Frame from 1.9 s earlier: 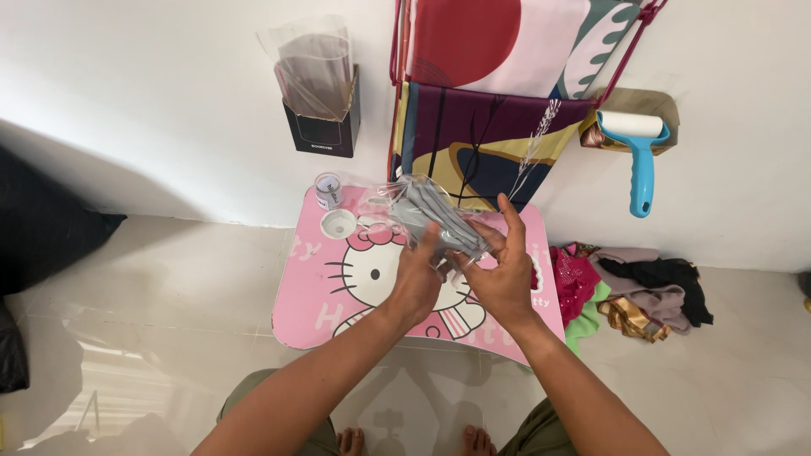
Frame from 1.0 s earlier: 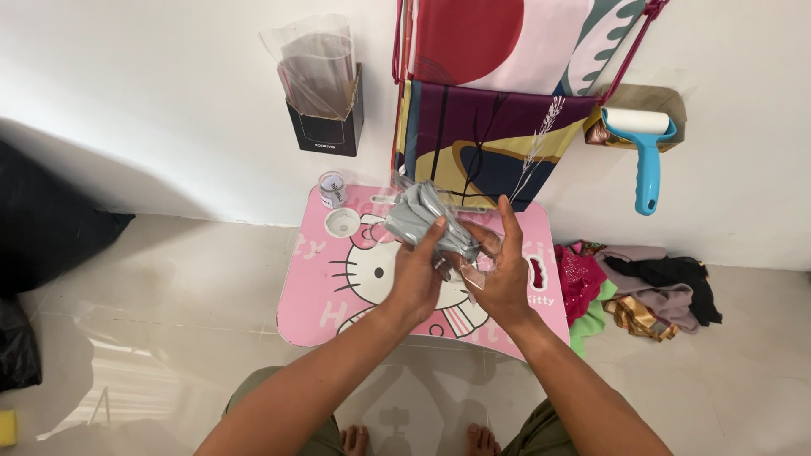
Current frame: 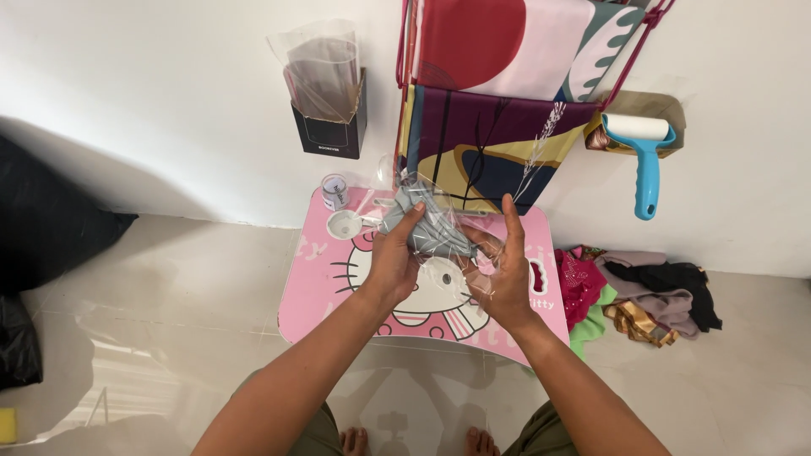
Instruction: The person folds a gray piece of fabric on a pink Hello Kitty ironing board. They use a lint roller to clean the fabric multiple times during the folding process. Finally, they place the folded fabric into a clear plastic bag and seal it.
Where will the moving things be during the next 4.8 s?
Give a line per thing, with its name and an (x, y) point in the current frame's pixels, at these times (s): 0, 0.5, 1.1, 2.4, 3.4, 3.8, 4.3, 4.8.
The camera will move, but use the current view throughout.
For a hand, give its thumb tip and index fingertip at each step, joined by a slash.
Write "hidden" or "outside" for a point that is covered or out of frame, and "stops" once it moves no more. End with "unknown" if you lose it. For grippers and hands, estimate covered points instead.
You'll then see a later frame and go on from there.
folded gray fabric: (428, 223) (444, 206) (439, 213) (382, 205) (415, 212) (429, 219) (432, 221) (426, 227)
clear plastic bag with hijabku label: (431, 229) (444, 220) (443, 221) (399, 227) (429, 240) (442, 245) (445, 250) (441, 258)
left hand: (423, 203)/(420, 206) (401, 194)/(423, 187) (411, 194)/(418, 187) (339, 182)/(375, 184) (376, 192)/(407, 193) (399, 201)/(418, 197) (421, 216)/(423, 205) (384, 204)/(431, 209)
right hand: (459, 256)/(515, 194) (470, 244)/(535, 182) (463, 248)/(527, 183) (428, 270)/(412, 249) (430, 260)/(418, 233) (428, 256)/(415, 218) (442, 262)/(419, 221) (423, 271)/(404, 229)

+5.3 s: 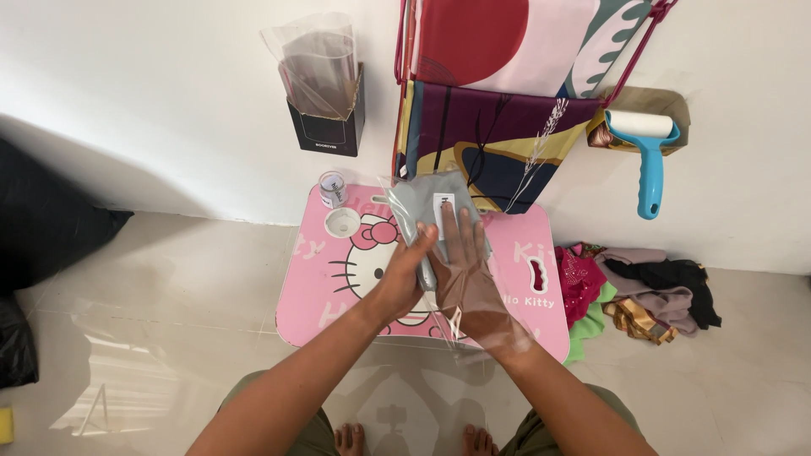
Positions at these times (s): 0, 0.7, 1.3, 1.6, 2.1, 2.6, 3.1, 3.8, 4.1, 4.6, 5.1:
folded gray fabric: (436, 223) (439, 227) (431, 230) (425, 229) (422, 226) (417, 220) (385, 197) (403, 199) (444, 198) (442, 267) (444, 249)
clear plastic bag with hijabku label: (451, 260) (457, 262) (452, 267) (446, 269) (442, 264) (437, 255) (418, 218) (440, 205) (478, 190) (452, 227) (453, 216)
left hand: (433, 215)/(440, 227) (411, 216)/(446, 231) (421, 228)/(440, 226) (391, 201)/(421, 206) (386, 200)/(418, 208) (392, 205)/(406, 209) (354, 191)/(375, 184) (409, 224)/(402, 200) (414, 224)/(395, 190) (428, 234)/(422, 219) (417, 213)/(416, 210)
right hand: (428, 259)/(413, 223) (421, 258)/(421, 219) (426, 264)/(414, 232) (424, 286)/(404, 243) (416, 288)/(400, 254) (426, 283)/(403, 250) (458, 278)/(438, 250) (413, 276)/(404, 264) (465, 253)/(455, 233) (484, 246)/(469, 219) (496, 207)/(485, 203)

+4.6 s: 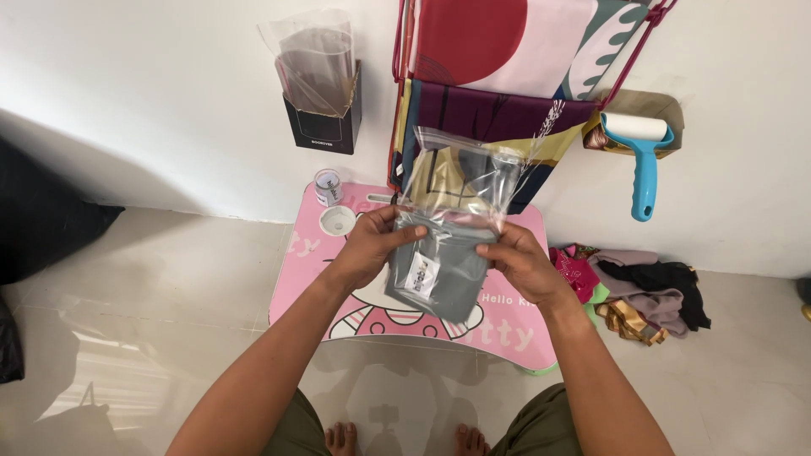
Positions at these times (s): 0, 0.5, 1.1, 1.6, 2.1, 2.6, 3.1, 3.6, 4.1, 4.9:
folded gray fabric: (438, 267) (441, 250) (448, 243) (447, 261) (436, 275) (435, 281) (435, 281) (440, 275) (447, 267) (432, 269)
clear plastic bag with hijabku label: (449, 228) (450, 217) (456, 214) (452, 231) (437, 263) (435, 269) (438, 265) (447, 250) (453, 243) (439, 242)
left hand: (425, 235)/(419, 220) (414, 213)/(414, 211) (420, 210)/(423, 204) (417, 215)/(417, 212) (408, 245)/(400, 240) (407, 253)/(394, 248) (418, 254)/(409, 256) (415, 253)/(412, 247) (416, 240)/(415, 235) (405, 243)/(405, 239)
right hand: (480, 247)/(465, 221) (493, 209)/(482, 205) (499, 214)/(497, 208) (497, 223)/(507, 212) (476, 244)/(477, 232) (476, 257)/(471, 250) (473, 265)/(482, 243) (477, 253)/(484, 251) (489, 241)/(494, 238) (470, 248)/(475, 242)

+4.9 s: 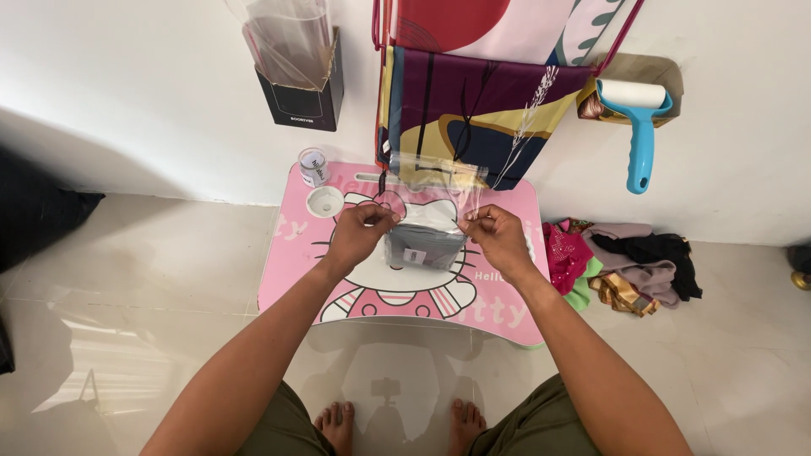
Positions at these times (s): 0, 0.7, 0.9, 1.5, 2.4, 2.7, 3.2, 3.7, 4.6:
folded gray fabric: (423, 247) (420, 258) (419, 257) (422, 255) (421, 263) (424, 262) (425, 269) (427, 256) (422, 262)
clear plastic bag with hijabku label: (430, 219) (424, 235) (424, 232) (422, 245) (421, 261) (424, 261) (425, 267) (427, 256) (422, 262)
left hand: (395, 221)/(394, 216) (389, 228)/(386, 224) (384, 227)/(384, 226) (384, 232)/(376, 218) (385, 246)/(389, 246) (400, 271)/(396, 245) (409, 242)/(398, 247) (409, 235)/(396, 241) (418, 263)/(414, 234)
right hand: (462, 224)/(467, 218) (459, 239)/(464, 236) (462, 235)/(466, 235) (463, 236)/(474, 228) (451, 274)/(455, 250) (453, 271)/(457, 254) (458, 239)/(460, 229) (449, 244)/(463, 224) (419, 267)/(429, 235)

